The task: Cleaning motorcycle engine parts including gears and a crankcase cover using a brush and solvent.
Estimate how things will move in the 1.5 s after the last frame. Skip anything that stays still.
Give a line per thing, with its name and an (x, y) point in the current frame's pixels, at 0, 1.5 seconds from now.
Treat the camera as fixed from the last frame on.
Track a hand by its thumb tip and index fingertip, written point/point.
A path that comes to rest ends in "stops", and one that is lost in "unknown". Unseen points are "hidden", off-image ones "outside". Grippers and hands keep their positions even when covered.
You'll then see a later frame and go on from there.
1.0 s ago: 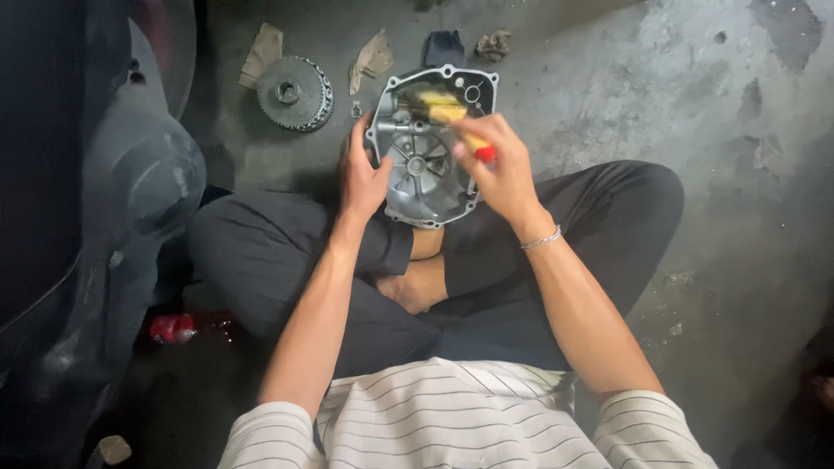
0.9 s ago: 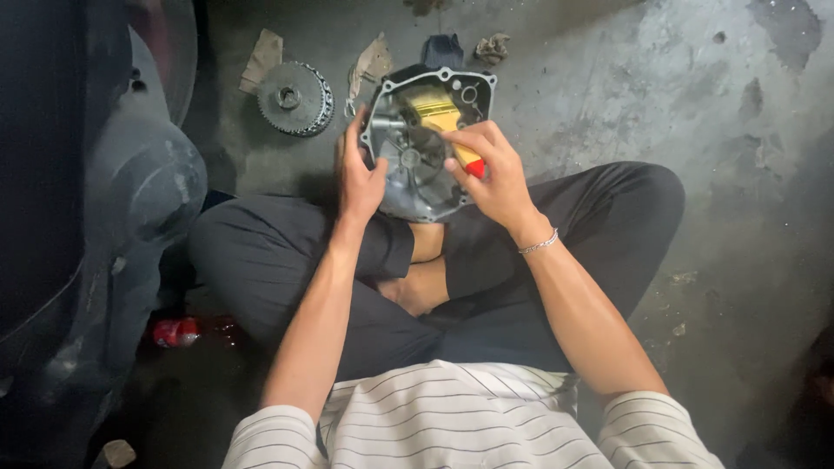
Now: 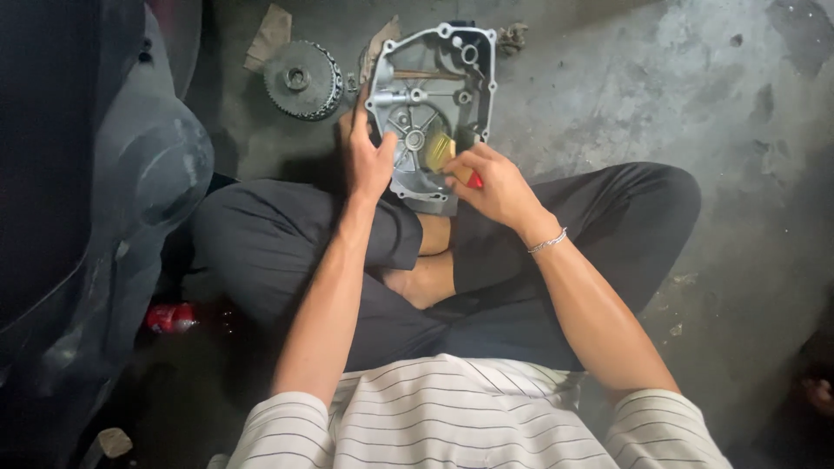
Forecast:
silver metal crankcase cover: (430, 115) (445, 127)
left hand: (387, 132)/(365, 86) (403, 135)/(388, 99)
right hand: (449, 180)/(448, 164) (459, 152)/(461, 145)

